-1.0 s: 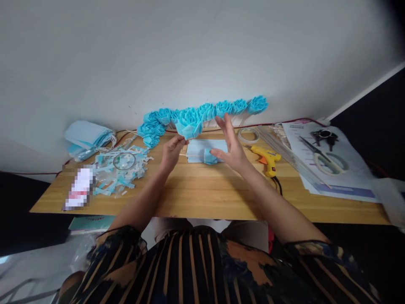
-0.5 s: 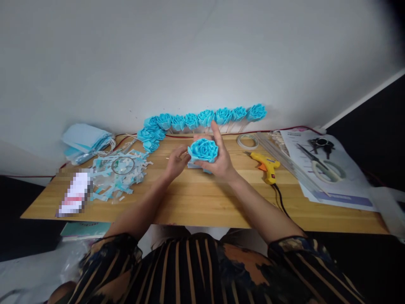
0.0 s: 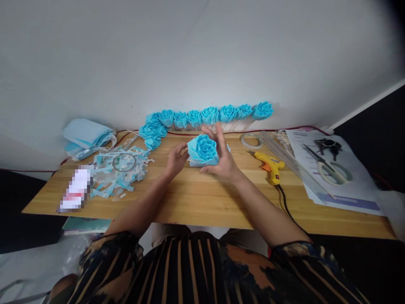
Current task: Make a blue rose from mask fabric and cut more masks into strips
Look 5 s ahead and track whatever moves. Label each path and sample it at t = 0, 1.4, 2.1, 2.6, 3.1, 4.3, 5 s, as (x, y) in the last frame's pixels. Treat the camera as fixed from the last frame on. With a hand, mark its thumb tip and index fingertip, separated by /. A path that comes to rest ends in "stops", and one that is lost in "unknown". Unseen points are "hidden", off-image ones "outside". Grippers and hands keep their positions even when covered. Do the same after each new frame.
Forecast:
left hand: (192, 150)/(193, 148) (197, 155)/(195, 158) (190, 153)/(194, 150) (193, 153)/(195, 151) (190, 149)/(191, 149) stops
right hand: (201, 176)/(216, 121) (193, 170)/(200, 136) (196, 172)/(208, 125) (199, 161)/(203, 141) (198, 166)/(207, 126) (197, 168)/(204, 131) (196, 165)/(209, 126)

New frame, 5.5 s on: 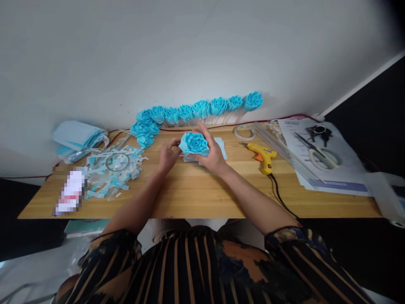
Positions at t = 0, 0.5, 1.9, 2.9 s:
left hand: (182, 146)/(183, 143) (184, 148)/(185, 146) (190, 151)/(188, 152) (189, 150)/(185, 152)
right hand: (186, 159)/(195, 121) (187, 171)/(197, 119) (183, 167)/(183, 139) (185, 162)/(187, 143)

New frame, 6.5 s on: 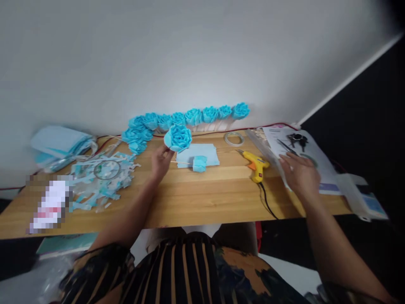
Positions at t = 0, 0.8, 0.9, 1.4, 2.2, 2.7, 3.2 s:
large blue fabric rose on a stick: (178, 138) (187, 147) (186, 149) (190, 151) (192, 157) (173, 187) (171, 188)
long clear pack of glue sticks: (273, 160) (261, 153) stops
left hand: (175, 149)/(174, 148) (178, 152)/(178, 151) (177, 151)/(177, 151) (179, 155)/(180, 154) (154, 133)/(156, 132) (134, 131)/(120, 123) (137, 133)/(124, 118)
right hand: (279, 158)/(276, 155) (173, 163)/(193, 115) (175, 167)/(195, 117) (179, 164)/(195, 123) (184, 160)/(179, 153) (174, 176)/(166, 175) (174, 176)/(167, 174)

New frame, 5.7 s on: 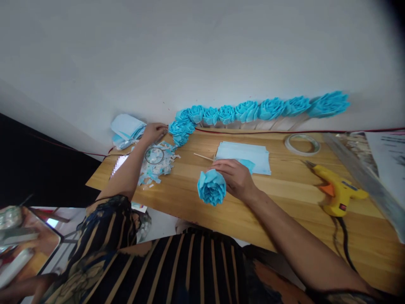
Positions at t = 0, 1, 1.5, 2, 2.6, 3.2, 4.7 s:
left hand: (165, 129)/(167, 129) (157, 129)/(152, 136) (151, 140)/(152, 139) (162, 135)/(160, 137) (169, 129)/(172, 122) (173, 132)/(169, 131) (165, 119)/(167, 117)

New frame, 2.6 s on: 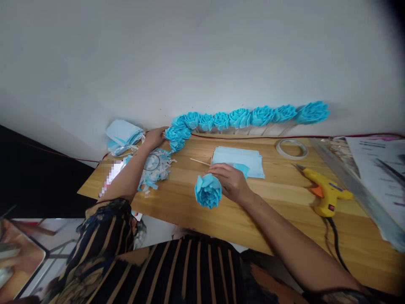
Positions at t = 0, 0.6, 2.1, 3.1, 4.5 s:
left hand: (166, 135)/(169, 128) (169, 138)/(166, 137) (162, 125)/(164, 124) unknown

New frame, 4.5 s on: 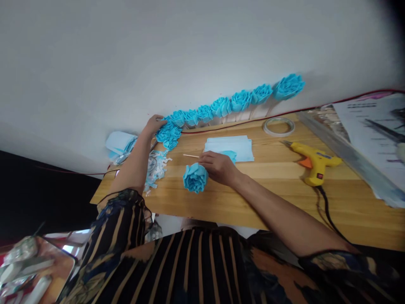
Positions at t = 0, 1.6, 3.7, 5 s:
large blue fabric rose on a stick: (196, 178) (195, 177) (195, 176) (205, 166)
left hand: (167, 122)/(164, 118) (166, 121)/(161, 115) (167, 140)/(151, 128) (164, 114)/(158, 106)
right hand: (202, 167)/(194, 167) (202, 166)/(195, 167) (202, 165)/(194, 167) (205, 159)/(198, 159)

